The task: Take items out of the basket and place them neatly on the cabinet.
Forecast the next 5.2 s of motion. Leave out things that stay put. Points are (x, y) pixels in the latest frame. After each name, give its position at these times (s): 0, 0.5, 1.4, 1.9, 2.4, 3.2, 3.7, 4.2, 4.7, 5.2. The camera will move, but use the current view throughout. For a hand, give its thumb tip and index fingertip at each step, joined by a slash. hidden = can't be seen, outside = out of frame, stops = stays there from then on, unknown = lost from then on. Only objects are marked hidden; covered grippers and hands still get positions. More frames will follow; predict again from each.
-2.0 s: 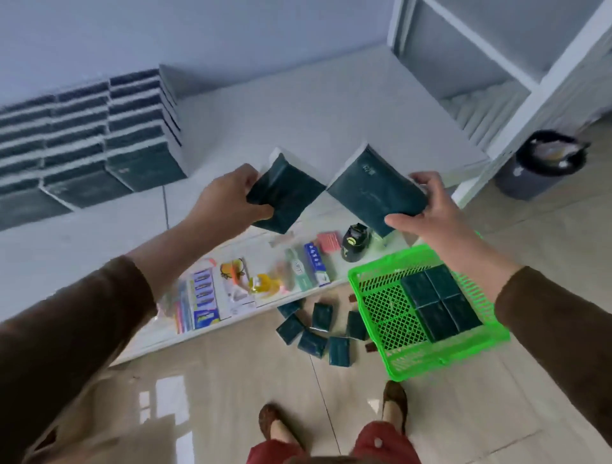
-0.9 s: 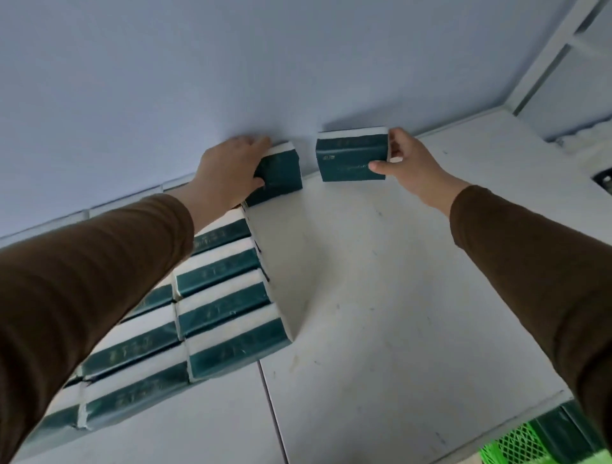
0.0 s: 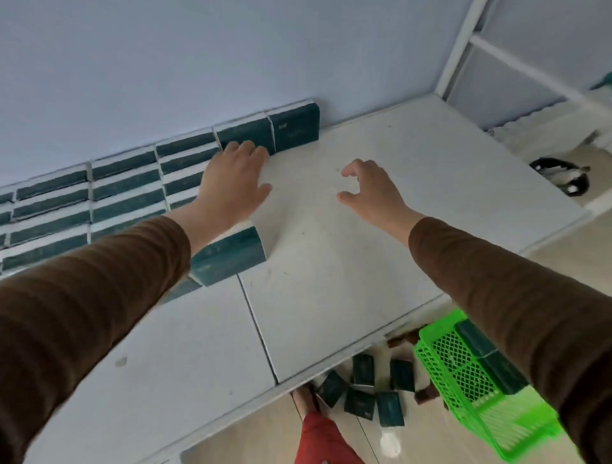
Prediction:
dark green tissue pack: (475, 338) (475, 338) (475, 338) (478, 340) (481, 343) (409, 284) (295, 184) (256, 153) (260, 154) (251, 148)
dark green tissue pack: (504, 372) (504, 372) (504, 372) (508, 368) (513, 363) (549, 297) (391, 194) (306, 139) (304, 141) (300, 134)
left hand: (269, 184)/(263, 158) (445, 339)/(441, 307) (490, 344)/(497, 333) unknown
right hand: (340, 193)/(345, 173) (526, 349)/(524, 325) (543, 377)/(545, 367) unknown

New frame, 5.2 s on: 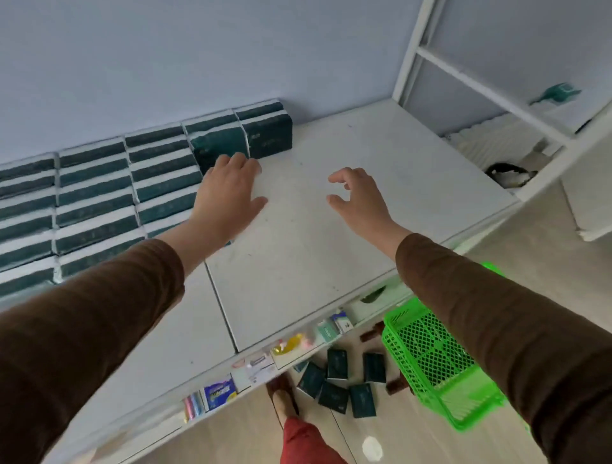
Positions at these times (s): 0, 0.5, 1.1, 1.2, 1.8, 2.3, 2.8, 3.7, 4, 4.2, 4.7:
dark green tissue pack: (457, 312) (457, 312) (457, 312) (457, 312) (460, 319) (463, 305) (448, 246) (238, 164) (233, 162) (233, 163) (232, 156)
dark green tissue pack: (480, 341) (480, 341) (480, 341) (480, 341) (471, 342) (509, 317) (538, 235) (295, 157) (281, 150) (278, 149) (275, 143)
left hand: (266, 198)/(256, 171) (415, 299)/(410, 268) (484, 321)/(481, 303) (475, 319)/(476, 303) (454, 314)/(466, 303) (470, 312)/(456, 297) (454, 268)/(436, 251) (223, 171)/(212, 150) (215, 170)/(206, 142) (215, 169)/(209, 147) (245, 187)/(239, 158)
right hand: (330, 196)/(331, 182) (497, 301)/(493, 285) (532, 336)/(530, 329) (521, 339)/(520, 333) (485, 338)/(489, 329) (517, 325)/(528, 315) (559, 261)/(562, 234) (309, 162)/(310, 142) (293, 157)/(298, 132) (284, 156)/(297, 145) (319, 179)/(328, 162)

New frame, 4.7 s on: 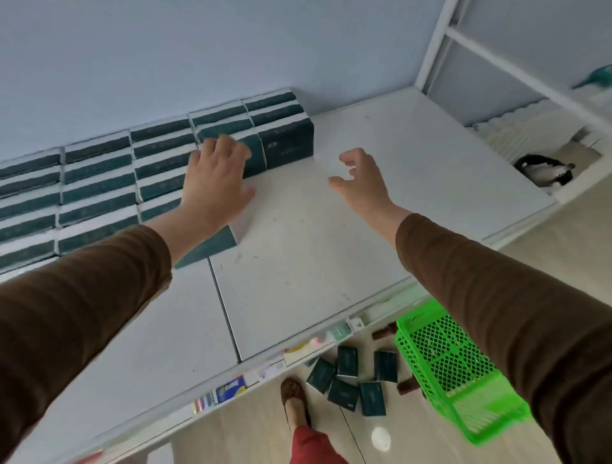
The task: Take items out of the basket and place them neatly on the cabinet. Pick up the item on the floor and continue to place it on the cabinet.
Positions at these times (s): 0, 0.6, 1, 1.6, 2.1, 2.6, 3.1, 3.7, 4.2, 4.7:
dark green tissue pack: (343, 394) (343, 394) (343, 394) (344, 397) (342, 407) (336, 456) (304, 321) (257, 170) (250, 169) (243, 164)
dark green tissue pack: (372, 399) (372, 399) (372, 399) (373, 401) (376, 412) (397, 433) (412, 308) (315, 163) (300, 159) (293, 153)
left hand: (250, 186)/(245, 155) (396, 406)/(393, 370) (357, 451)/(348, 431) (353, 398)/(341, 410) (349, 411)/(340, 414) outside (291, 361)/(271, 325) (243, 180)/(234, 150) (234, 182)/(227, 149) (282, 201)/(269, 173)
right hand: (331, 178)/(342, 158) (460, 386)/(458, 372) (411, 456)/(408, 443) (373, 410)/(389, 407) (371, 423)/(379, 419) outside/(423, 435) (432, 345)/(451, 305) (333, 171)/(345, 151) (306, 159)/(321, 141) (349, 189)/(352, 172)

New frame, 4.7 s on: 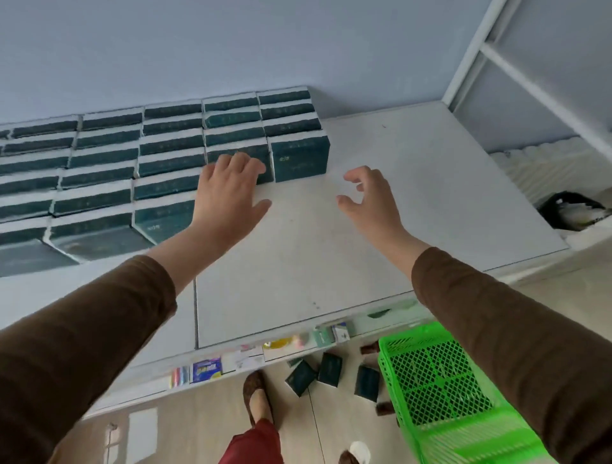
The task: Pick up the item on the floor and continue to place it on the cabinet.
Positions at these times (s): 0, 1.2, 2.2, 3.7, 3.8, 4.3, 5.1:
dark green tissue pack: (301, 377) (301, 377) (293, 418) (258, 184) (250, 181) (251, 180) (242, 190)
dark green tissue pack: (330, 369) (330, 369) (323, 418) (337, 174) (326, 173) (303, 170) (304, 180)
left hand: (268, 198)/(259, 168) (290, 425)/(284, 412) (294, 429)/(285, 423) (235, 193)/(237, 165) (232, 195)/(229, 166) (234, 194)/(231, 164) (282, 315)/(277, 287)
right hand: (340, 197)/(346, 179) (342, 414)/(349, 410) (321, 425)/(333, 421) (348, 190)/(359, 168) (338, 188)/(345, 165) (309, 179)/(327, 152) (373, 321)/(376, 304)

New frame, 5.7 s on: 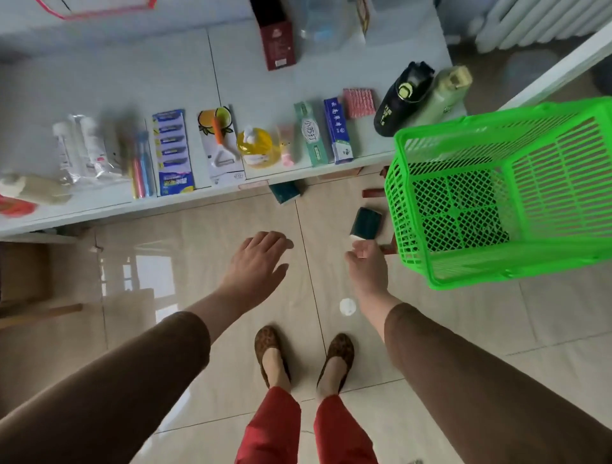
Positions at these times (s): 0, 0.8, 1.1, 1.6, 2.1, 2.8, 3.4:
dark green tissue pack: (284, 190) (283, 187) (290, 192) (311, 202) (301, 248) (210, 16) outside
dark green tissue pack: (366, 224) (366, 219) (361, 218) (347, 231) (338, 260) outside outside
left hand: (286, 265)/(290, 245) (282, 191)/(264, 196) (297, 199)/(287, 198) (307, 204)/(285, 198) (299, 256)/(290, 255) (167, 128)/(113, 32) outside
right hand: (349, 254)/(351, 246) (357, 224)/(377, 233) (349, 224)/(361, 226) (344, 235)/(354, 238) (337, 266)/(346, 268) (551, 100)/outside outside

